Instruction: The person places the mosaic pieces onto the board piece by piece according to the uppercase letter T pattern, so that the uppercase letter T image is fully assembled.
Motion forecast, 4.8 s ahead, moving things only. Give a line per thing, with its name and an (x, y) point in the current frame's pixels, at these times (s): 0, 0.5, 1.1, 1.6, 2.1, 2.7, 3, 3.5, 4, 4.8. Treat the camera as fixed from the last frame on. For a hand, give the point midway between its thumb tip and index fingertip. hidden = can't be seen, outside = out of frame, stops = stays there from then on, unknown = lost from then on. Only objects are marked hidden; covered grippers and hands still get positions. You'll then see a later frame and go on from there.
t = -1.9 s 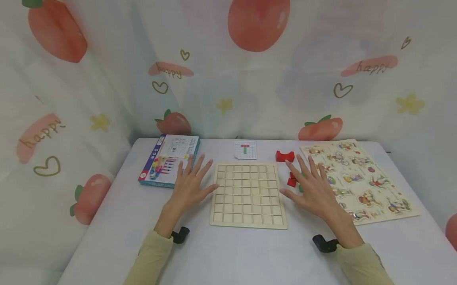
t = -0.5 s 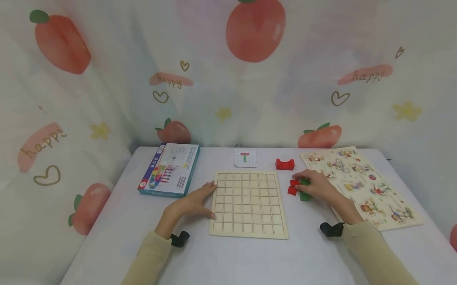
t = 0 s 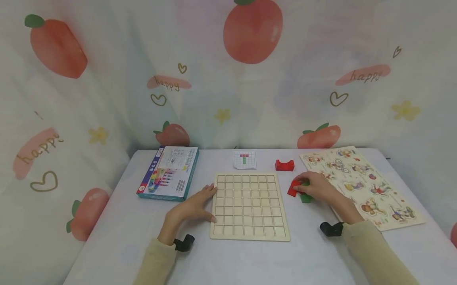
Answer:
red square tile: (296, 184) (294, 183) (277, 175) (259, 178) (248, 183) (246, 184) (245, 183) (238, 183) stops
right hand: (300, 184) (300, 181) (285, 172) (267, 177) (257, 182) (254, 184) (254, 184) (247, 184) (247, 184) (286, 183)

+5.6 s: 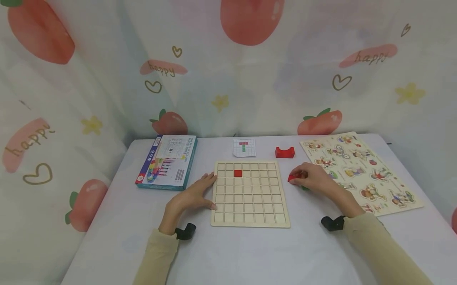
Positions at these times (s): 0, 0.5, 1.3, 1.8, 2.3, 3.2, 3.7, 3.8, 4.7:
red square tile: (292, 179) (290, 179) (265, 171) (253, 170) (246, 172) stops
right hand: (299, 178) (296, 176) (274, 170) (262, 170) (255, 171) (263, 171) (286, 173) (291, 174) (310, 176)

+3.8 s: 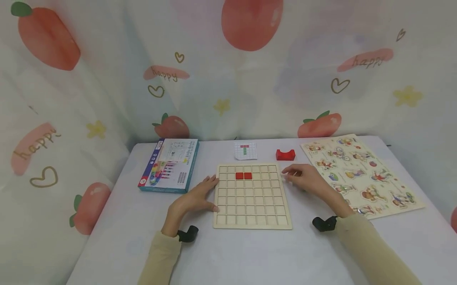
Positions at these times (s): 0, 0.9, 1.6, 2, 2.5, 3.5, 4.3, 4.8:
red square tile: (303, 179) (302, 179) (305, 176) (292, 177) (274, 174) (256, 175) stops
right hand: (291, 175) (311, 177) (306, 177) (299, 172) (284, 172) (265, 174) (271, 174) (288, 173)

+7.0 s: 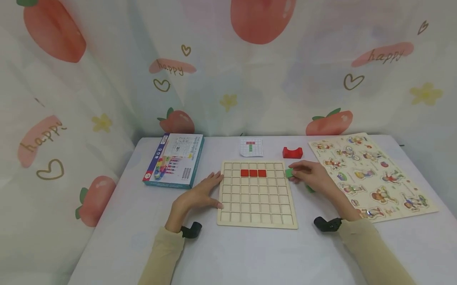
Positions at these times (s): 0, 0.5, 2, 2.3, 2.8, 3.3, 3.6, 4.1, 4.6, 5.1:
green square tile: (289, 173) (271, 172) (253, 181) stops
right hand: (298, 170) (281, 172) (264, 180) (268, 178) (287, 178) (308, 180) (313, 183) (315, 187) (311, 187) (311, 186)

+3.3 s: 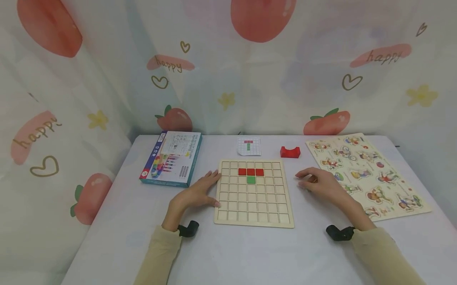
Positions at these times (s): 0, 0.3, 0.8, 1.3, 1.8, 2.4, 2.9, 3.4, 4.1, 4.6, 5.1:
green square tile: (309, 187) (309, 187) (309, 186) (307, 186) (305, 187) (304, 186) (291, 183) (273, 183) (252, 187) stops
right hand: (305, 180) (310, 182) (312, 186) (309, 186) (308, 186) (309, 185) (300, 179) (283, 181) (261, 187) stops

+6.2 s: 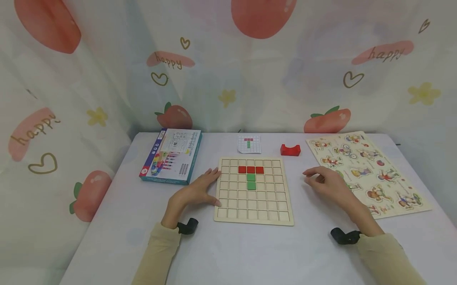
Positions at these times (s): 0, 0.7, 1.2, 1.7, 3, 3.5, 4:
green square tile: (321, 179) (320, 179) (318, 181) (316, 181) (268, 191) (254, 196) (251, 194)
right hand: (312, 177) (323, 178) (324, 180) (321, 181) (278, 191) (264, 195) (259, 195)

